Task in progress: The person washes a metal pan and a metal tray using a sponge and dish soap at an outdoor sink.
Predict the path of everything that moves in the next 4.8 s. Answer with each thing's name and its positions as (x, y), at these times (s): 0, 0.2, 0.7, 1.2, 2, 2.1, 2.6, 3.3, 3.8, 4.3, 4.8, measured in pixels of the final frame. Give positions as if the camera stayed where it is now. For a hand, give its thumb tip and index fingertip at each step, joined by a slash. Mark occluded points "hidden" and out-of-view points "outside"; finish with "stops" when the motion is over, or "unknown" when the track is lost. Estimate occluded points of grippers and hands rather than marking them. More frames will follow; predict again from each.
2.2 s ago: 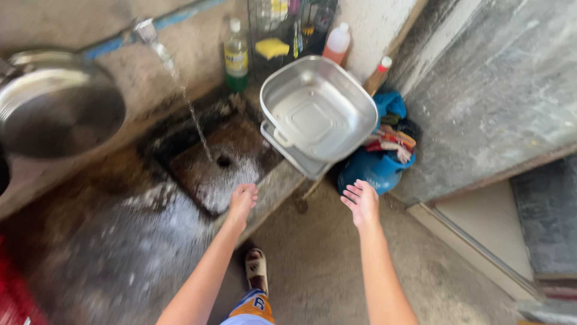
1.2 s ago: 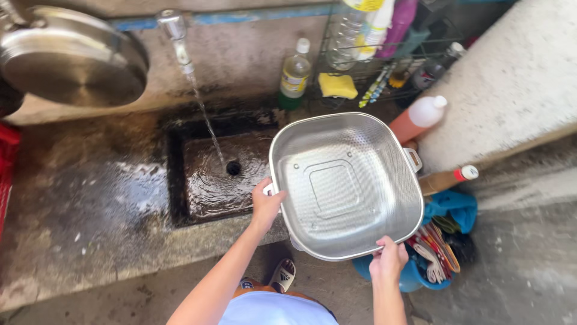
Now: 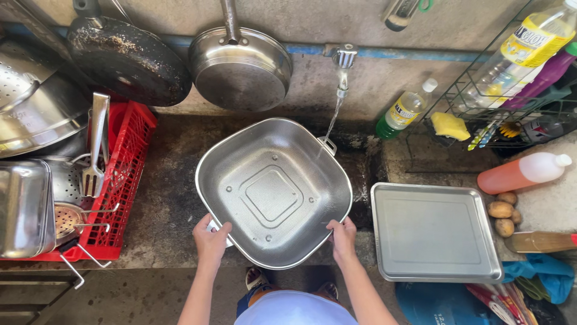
square perforated steel pan: (273, 193) (264, 194) (221, 199) (213, 199) (217, 196) (217, 196) (216, 196) (226, 198) (315, 184) (330, 175) (333, 173)
rectangular metal tray: (434, 232) (434, 232) (434, 232) (434, 232) (434, 231) (436, 231) (421, 217) (443, 238) (444, 246) (448, 247) (455, 233)
left hand: (229, 224)/(227, 216) (215, 226)/(213, 218) (173, 248)/(168, 240) (166, 247)/(154, 249) (170, 243)/(156, 244) (170, 244)/(156, 243) (170, 243)/(161, 236) (180, 244)/(166, 226) (259, 194)/(255, 174) (273, 167)/(275, 152) (358, 59)/(345, 33)
right hand: (328, 224)/(331, 219) (321, 225)/(320, 223) (286, 216)/(284, 217) (507, 269)/(511, 279) (492, 280)/(517, 280) (496, 281)/(522, 280) (487, 259)/(508, 251) (502, 304)/(528, 308) (466, 310)/(468, 304) (467, 308)/(450, 296) (403, 257)/(402, 264)

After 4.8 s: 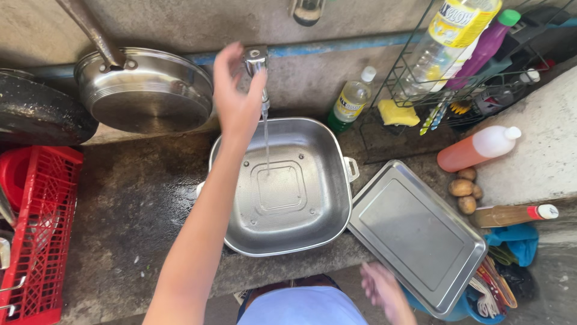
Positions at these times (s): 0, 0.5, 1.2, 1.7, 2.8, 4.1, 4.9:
yellow sponge: (398, 113) (397, 113) (401, 123) (354, 141) (257, 180) (268, 202) (276, 191)
small bottle of green dish soap: (350, 103) (350, 103) (350, 103) (350, 103) (302, 142) (347, 102) (354, 102)
left hand: (261, 76)/(239, 48) (274, 29)/(264, 58) (367, 145)/(362, 131) (357, 148)/(361, 126) (253, 182)/(256, 179) (271, 211)/(264, 205) (249, 203)/(233, 209)
right hand: (364, 266)/(364, 272) (389, 112)/(424, 106) (400, 133)/(414, 117) (366, 149)/(372, 130) (310, 154)/(292, 123) (335, 106)/(362, 85) (266, 167)/(264, 177)

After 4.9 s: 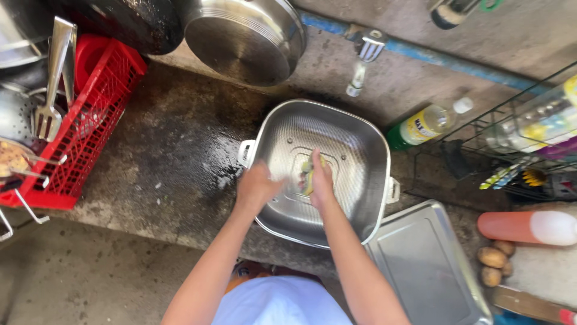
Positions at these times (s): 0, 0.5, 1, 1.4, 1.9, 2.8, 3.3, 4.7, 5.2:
square perforated steel pan: (320, 173) (315, 169) stops
yellow sponge: (310, 176) (292, 133) (296, 135) (304, 125) (260, 165) (261, 167) (279, 220) (296, 98) (380, 167)
left hand: (285, 176)/(266, 175) (259, 148)/(256, 146) (262, 131)/(256, 140) (260, 129)/(255, 142) (258, 128)/(259, 137) (259, 129)/(255, 145) (253, 126)/(255, 136) (248, 131)/(252, 141) (251, 131)/(252, 145)
right hand: (317, 149)/(308, 158) (293, 132)/(308, 124) (299, 144)/(298, 145) (301, 132)/(303, 126) (264, 168)/(260, 156) (264, 168)/(263, 164) (284, 220)/(284, 218) (291, 101)/(292, 96) (383, 161)/(395, 161)

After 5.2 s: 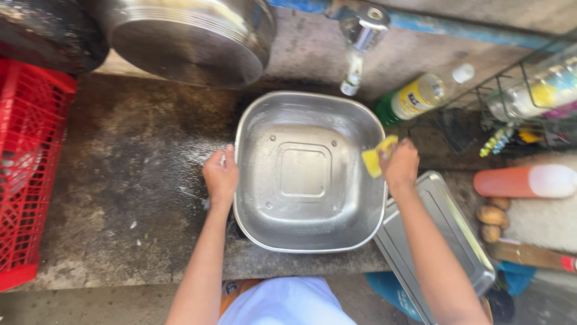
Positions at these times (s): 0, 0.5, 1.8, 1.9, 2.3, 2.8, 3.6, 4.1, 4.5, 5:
yellow sponge: (379, 156) (376, 226) (309, 227) (269, 222) (324, 228) (272, 237) (247, 179) (247, 151) (336, 112) (307, 107)
right hand: (381, 149)/(394, 148) (380, 227)/(387, 221) (307, 230)/(310, 215) (269, 226)/(269, 217) (325, 236)/(323, 230) (279, 241)/(272, 234) (248, 188)/(245, 178) (253, 149)/(251, 151) (328, 109)/(325, 108) (304, 112)/(305, 111)

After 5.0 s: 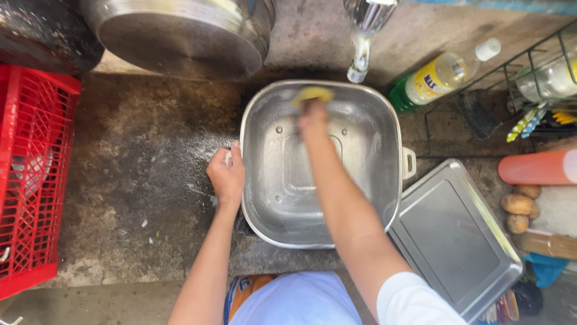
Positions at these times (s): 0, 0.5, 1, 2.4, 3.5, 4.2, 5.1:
yellow sponge: (313, 97) (379, 127) (255, 156) (379, 119) (352, 138) (370, 164) (383, 158)
right hand: (310, 103)/(311, 102) (360, 129)/(366, 132) (259, 160)/(257, 145) (373, 138)/(372, 129) (362, 158)/(349, 127) (368, 184)/(368, 182) (385, 185)/(383, 183)

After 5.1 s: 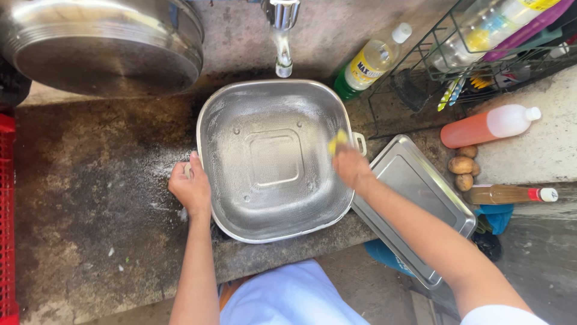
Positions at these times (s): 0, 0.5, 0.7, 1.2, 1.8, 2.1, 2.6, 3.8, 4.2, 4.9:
yellow sponge: (338, 143) (217, 181) (216, 114) (279, 102) (224, 210) (220, 195) (229, 203) (317, 107) (246, 221) (260, 93)
left hand: (193, 153)/(196, 170) (189, 155)/(191, 174) (191, 155)/(193, 174) (188, 158)/(193, 177) (187, 156)/(189, 176) (189, 159)/(191, 178) (187, 158)/(191, 176) (192, 162)/(193, 182) stops
right hand: (344, 167)/(343, 166) (220, 179)/(216, 170) (213, 118)/(217, 110) (275, 107)/(273, 106) (229, 205)/(228, 200) (226, 196)/(215, 189) (235, 201)/(231, 201) (317, 129)/(314, 113) (250, 215)/(250, 212) (265, 87)/(262, 86)

